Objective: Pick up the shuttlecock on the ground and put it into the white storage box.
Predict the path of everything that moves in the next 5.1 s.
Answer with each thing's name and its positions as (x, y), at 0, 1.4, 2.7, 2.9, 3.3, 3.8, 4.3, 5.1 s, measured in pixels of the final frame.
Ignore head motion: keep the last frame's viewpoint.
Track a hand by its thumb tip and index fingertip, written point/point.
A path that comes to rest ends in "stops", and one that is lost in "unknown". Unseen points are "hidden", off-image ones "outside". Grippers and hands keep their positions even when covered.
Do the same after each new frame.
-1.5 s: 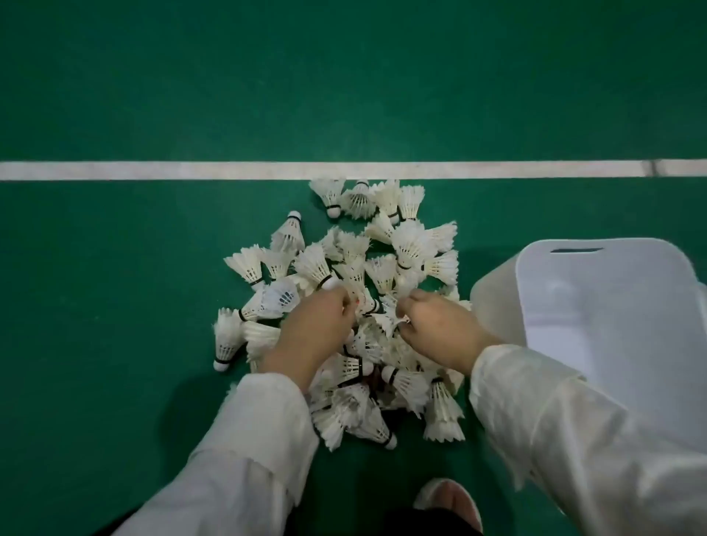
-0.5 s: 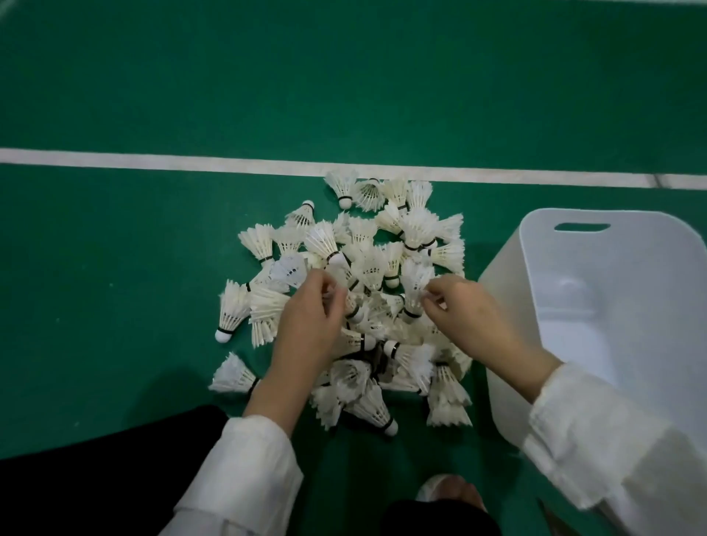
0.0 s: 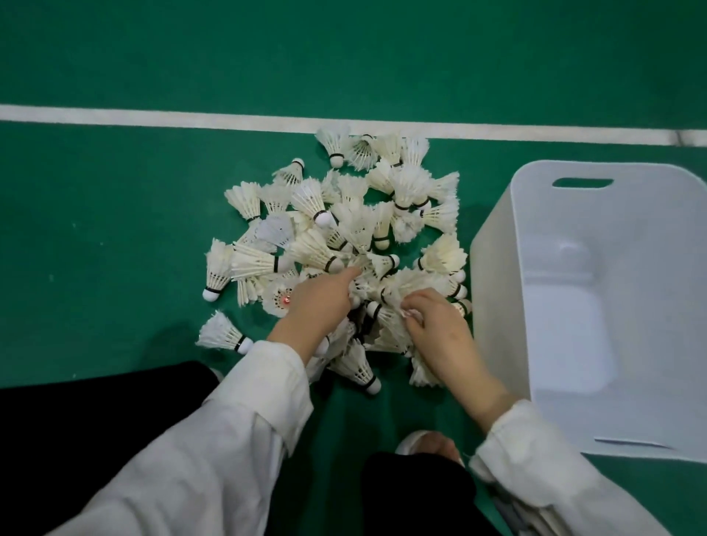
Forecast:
white storage box: (597, 309) (597, 309) (589, 318) (542, 315) (559, 314) stops
white feather shuttlecock: (407, 292) (588, 251) (468, 263) stops
white feather shuttlecock: hidden (506, 244) (584, 267) (543, 270) (508, 259) hidden hidden hidden
white feather shuttlecock: hidden (454, 340) (474, 336) (433, 335) (470, 260) (545, 237) (502, 270) (518, 280)
left hand: (338, 286)/(363, 256) (502, 251)/(501, 257) (492, 271)/(483, 286) (459, 271)/(443, 288) (482, 261)/(475, 258) (543, 250)/(550, 243) (387, 335)/(386, 312) (330, 326)/(333, 327)
right hand: (406, 309)/(400, 300) (599, 256)/(591, 260) (602, 279)/(589, 280) (559, 282)/(545, 281) (508, 274)/(510, 240) (521, 254)/(543, 203) (513, 277)/(514, 276) (353, 366)/(344, 312)

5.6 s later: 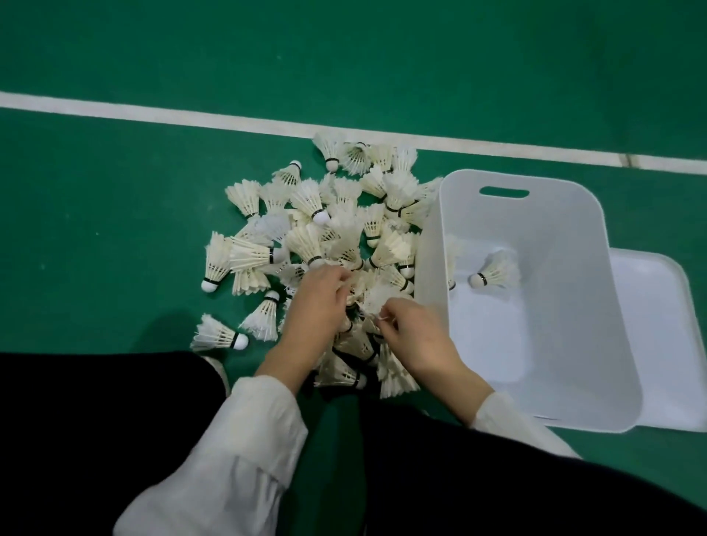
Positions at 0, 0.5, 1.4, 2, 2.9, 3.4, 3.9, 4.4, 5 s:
white feather shuttlecock: (381, 302) (377, 296) (377, 294) (528, 261) (535, 251) (540, 245) (540, 245) hidden hidden
white feather shuttlecock: (254, 254) (254, 254) (254, 255) (474, 239) (529, 258) (539, 312) (530, 250) (553, 249) (553, 249)
white feather shuttlecock: hidden (338, 280) (261, 308) (429, 330) (470, 326) (522, 318) (505, 279) (518, 287) (474, 276)
left hand: (351, 278)/(352, 266) (341, 286)/(338, 294) (250, 268)/(257, 278) (456, 246)/(457, 248) (509, 263)/(512, 263) (546, 269)/(527, 240) (502, 287)/(495, 282) (508, 283)/(507, 278) (366, 293)/(364, 287)
right hand: (381, 312)/(382, 316) (382, 310)/(381, 315) (381, 306)/(380, 310) (538, 268)/(533, 265) (548, 240)/(546, 208) (544, 324)/(544, 320) (528, 263)/(522, 271) (515, 288)/(505, 257) (483, 276)/(483, 283)

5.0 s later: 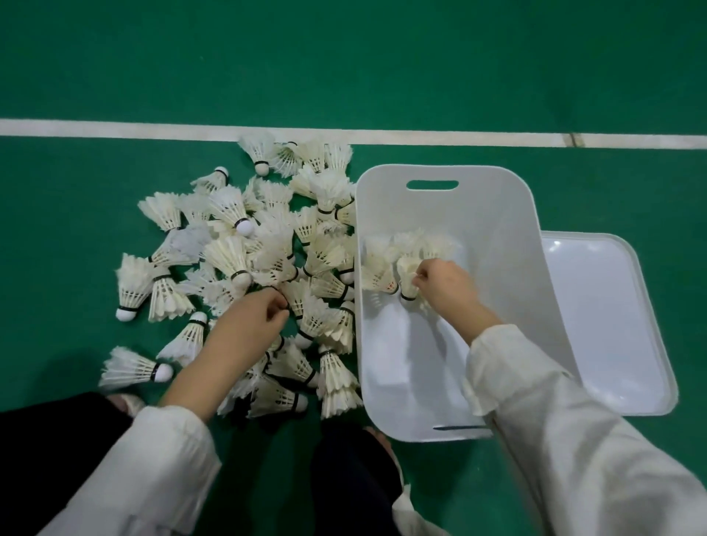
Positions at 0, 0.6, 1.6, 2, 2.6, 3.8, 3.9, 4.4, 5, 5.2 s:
white feather shuttlecock: (410, 276) (390, 287) hidden hidden hidden hidden hidden hidden hidden hidden
white feather shuttlecock: hidden (293, 325) (270, 330) (266, 343) (321, 297) (454, 260) (457, 260) (458, 254) stops
white feather shuttlecock: hidden hidden (238, 339) (238, 339) (252, 332) (418, 272) (418, 271) (423, 272) (472, 278) (473, 282)
white feather shuttlecock: hidden hidden hidden hidden (248, 405) (364, 366) (364, 366) (367, 359) (418, 294) (413, 300)
left hand: (287, 308)/(288, 301) (243, 318)/(245, 313) (214, 368)/(221, 366) (185, 360)/(187, 363) (251, 347)/(246, 339) (412, 285)/(420, 282) (411, 286)/(421, 284) (415, 265)/(414, 261) (421, 319)/(419, 317) (416, 311)/(411, 306)
right hand: (420, 276)/(422, 282) (301, 301)/(295, 289) (265, 343)/(287, 339) (263, 354)/(281, 351) (333, 300)/(339, 306) (468, 274)/(461, 278) (479, 269)/(473, 252) (456, 289)/(465, 297) (485, 294)/(479, 298) (483, 301)/(485, 281)

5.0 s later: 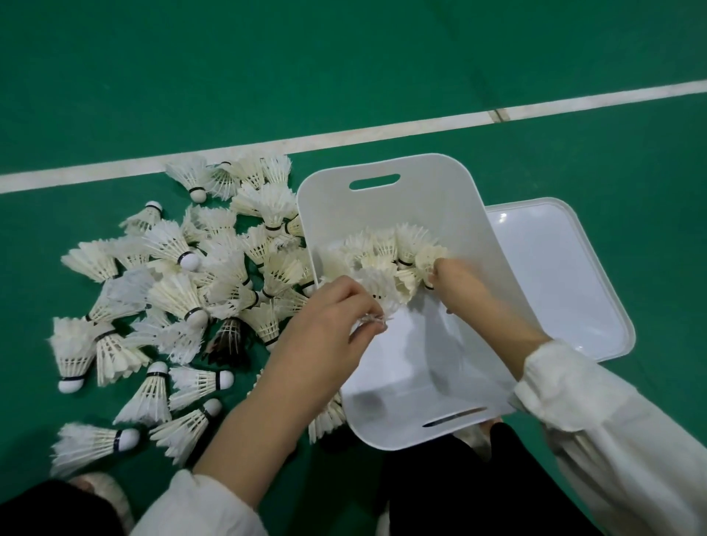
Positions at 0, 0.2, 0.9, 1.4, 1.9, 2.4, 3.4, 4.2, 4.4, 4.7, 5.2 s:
white feather shuttlecock: (376, 296) (372, 304) (380, 298) (360, 307) (353, 323) stops
white feather shuttlecock: hidden hidden (312, 413) (313, 407) (274, 406) (166, 456) (150, 433) (176, 447) (180, 450) (157, 435) (282, 256)
white feather shuttlecock: hidden hidden hidden hidden hidden hidden (204, 460) (226, 434) (232, 435) (184, 410) (251, 271)
white feather shuttlecock: hidden hidden hidden hidden hidden hidden hidden (223, 494) (224, 495) (188, 486) (239, 374)
left hand: (383, 321)/(381, 319) (377, 314)/(371, 310) (286, 336)/(283, 322) (330, 425)/(314, 381) (262, 403)/(259, 362) (179, 425)/(187, 419) (124, 454)/(110, 464) (218, 451)/(214, 426) (222, 449)/(224, 441) (173, 417)/(184, 418) (236, 273)/(250, 269)
right hand: (445, 279)/(441, 283) (443, 286)/(442, 267) (390, 306)/(395, 299) (372, 308)/(368, 291) (311, 305)/(310, 300) (225, 442)/(225, 434) (214, 368)/(225, 395) (232, 388)/(241, 407) (234, 387)/(240, 406) (215, 374)/(224, 394) (324, 211)/(343, 222)

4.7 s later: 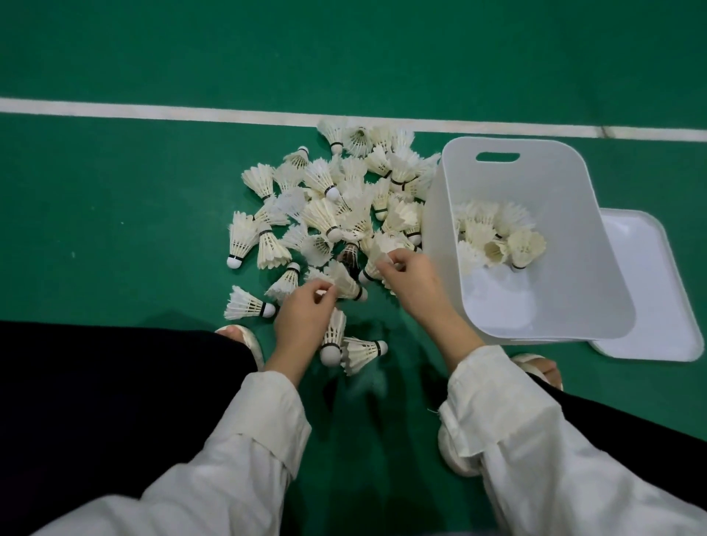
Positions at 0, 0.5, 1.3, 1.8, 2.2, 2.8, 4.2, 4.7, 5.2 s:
white feather shuttlecock: (383, 256) (537, 137) (509, 250) (573, 217) (573, 217) (573, 217) (573, 217) hidden hidden
white feather shuttlecock: (345, 282) (474, 164) (498, 223) (506, 221) (537, 270) (517, 257) (533, 261) hidden hidden
white feather shuttlecock: (333, 337) (428, 241) (453, 283) (469, 275) (514, 241) (501, 252) (458, 294) (458, 294) hidden
white feather shuttlecock: hidden hidden hidden hidden hidden hidden (411, 275) (406, 268) (341, 279)
left hand: (336, 285)/(337, 291) (461, 166)/(459, 170) (486, 232)/(485, 234) (507, 221)/(507, 221) (523, 228)/(512, 229) (502, 250)/(504, 248) (415, 287)/(397, 272) (417, 253)/(398, 266) (342, 264)/(345, 282)
right hand: (379, 258)/(380, 273) (513, 144)/(515, 159) (496, 277)/(496, 278) (502, 234)/(493, 221) (547, 275)/(551, 287) (519, 272)/(513, 258) (544, 281)/(534, 274) (518, 234)/(499, 228) (370, 298)/(351, 287)

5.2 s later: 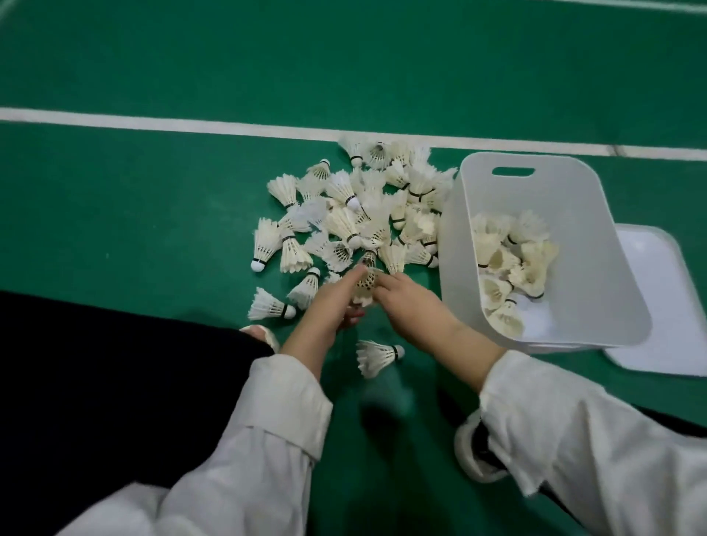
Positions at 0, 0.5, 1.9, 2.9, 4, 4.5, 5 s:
white feather shuttlecock: (365, 282) (416, 336) (397, 313) (524, 241) (510, 240) hidden hidden
white feather shuttlecock: (327, 318) (327, 318) (343, 320) (501, 230) (498, 231) (503, 238) (494, 250)
white feather shuttlecock: (379, 357) (379, 353) (344, 358) (446, 313) (442, 315) (456, 315) (465, 257)
left hand: (367, 267)/(368, 285) (382, 368)/(377, 374) (330, 334)/(333, 333) (496, 237)/(492, 237) (489, 240)/(487, 239) (505, 238)/(502, 229) (483, 238)/(481, 228)
right hand: (392, 300)/(373, 289) (416, 349)/(418, 342) (399, 318)/(398, 322) (535, 247)/(533, 248) (535, 235)/(515, 228) (513, 254)/(506, 250) (501, 268)/(509, 284)

